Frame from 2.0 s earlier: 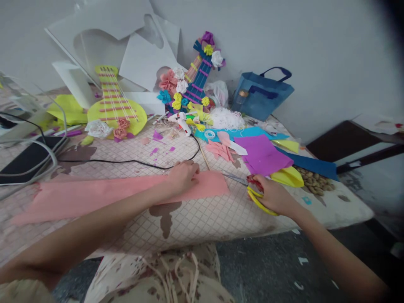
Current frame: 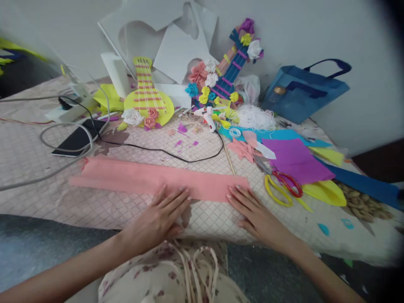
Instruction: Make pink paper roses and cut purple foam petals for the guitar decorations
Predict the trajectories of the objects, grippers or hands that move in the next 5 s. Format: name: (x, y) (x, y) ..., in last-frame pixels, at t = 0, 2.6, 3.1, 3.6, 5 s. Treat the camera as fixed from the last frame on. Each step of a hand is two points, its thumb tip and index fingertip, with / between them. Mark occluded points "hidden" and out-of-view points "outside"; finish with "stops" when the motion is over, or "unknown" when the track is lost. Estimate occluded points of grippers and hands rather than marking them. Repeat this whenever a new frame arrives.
long pink crepe paper strip: (161, 180) (167, 191) (167, 189) (176, 192) (165, 177)
left hand: (181, 226)/(192, 202) (89, 172)/(88, 170) unknown
right hand: (237, 220)/(228, 198) (251, 190)/(252, 188) (247, 190)/(247, 182) (235, 173)/(237, 176) (227, 172)/(227, 174)

